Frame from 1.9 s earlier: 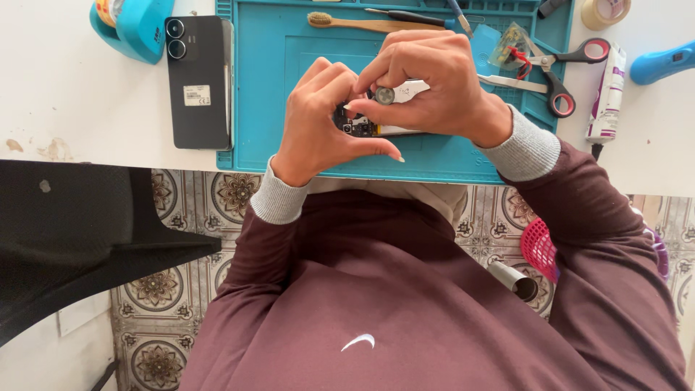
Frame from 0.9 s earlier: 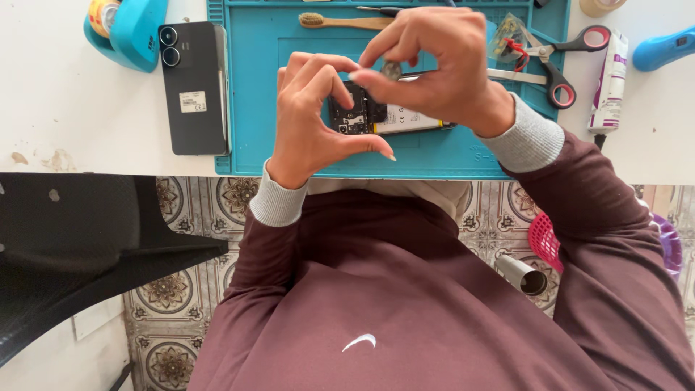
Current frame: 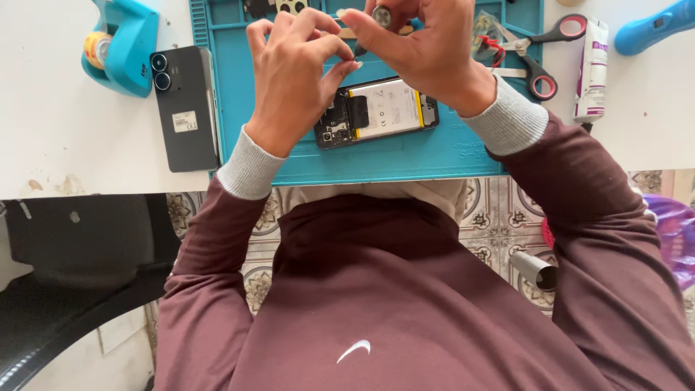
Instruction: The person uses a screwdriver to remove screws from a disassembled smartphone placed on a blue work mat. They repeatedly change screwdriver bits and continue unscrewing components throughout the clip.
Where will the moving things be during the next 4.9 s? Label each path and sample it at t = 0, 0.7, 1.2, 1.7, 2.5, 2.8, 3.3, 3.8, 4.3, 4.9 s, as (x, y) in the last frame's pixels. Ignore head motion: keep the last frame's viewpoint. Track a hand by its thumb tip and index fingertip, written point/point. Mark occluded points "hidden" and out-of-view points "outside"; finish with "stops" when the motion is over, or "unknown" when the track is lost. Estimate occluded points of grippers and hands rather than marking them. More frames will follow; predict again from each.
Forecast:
dark precision screwdriver with silver cap: (372, 30) (343, 94) (325, 102) (310, 105) (310, 102) (308, 107) (309, 104) (311, 110) (311, 110) (318, 64)
left hand: (357, 64)/(345, 58) (298, 80)/(305, 81) (298, 106)/(300, 101) (336, 119)/(306, 107) (332, 130)/(318, 105) (329, 121)/(312, 105) (281, 97)/(300, 114) (247, 92)/(283, 121) (253, 88)/(279, 125) (268, 83)/(283, 89)
right hand: (351, 19)/(374, 20) (318, 106)/(358, 87) (310, 127)/(325, 91) (306, 120)/(290, 94) (297, 125)/(299, 89) (295, 129)/(299, 95) (299, 128)/(301, 91) (302, 138)/(305, 101) (300, 136)/(305, 99) (311, 79)/(310, 40)

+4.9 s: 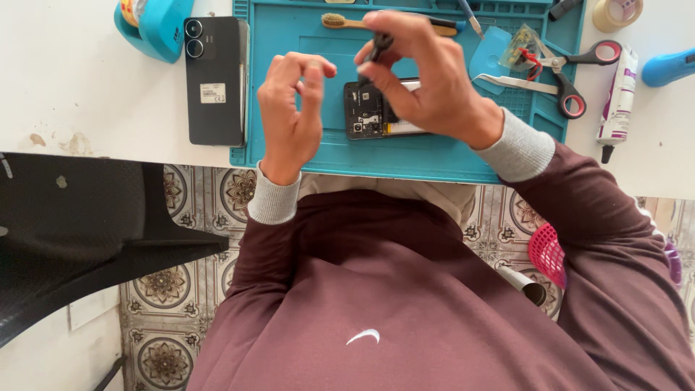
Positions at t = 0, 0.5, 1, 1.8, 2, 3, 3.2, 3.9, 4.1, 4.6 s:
dark precision screwdriver with silver cap: (376, 51) (390, 33) (413, 13) (361, 85) (362, 84) (364, 111) (361, 116) (367, 106) stops
left hand: (318, 64)/(329, 73) (361, 82)/(355, 79) (358, 59)/(360, 49) (353, 74)/(342, 77) (353, 76)/(341, 82) (361, 119)/(363, 106) (373, 129)/(352, 109) (269, 148)/(300, 24) (255, 125)/(311, 36) (265, 119)/(318, 32)
right hand: (364, 66)/(376, 25) (390, 29)/(409, 8) (424, 2)/outside (355, 105)/(347, 72) (351, 105)/(350, 71) (349, 133)/(357, 104) (348, 139)/(353, 110) (348, 127)/(375, 103) (348, 127)/(375, 103) (348, 134)/(378, 105)

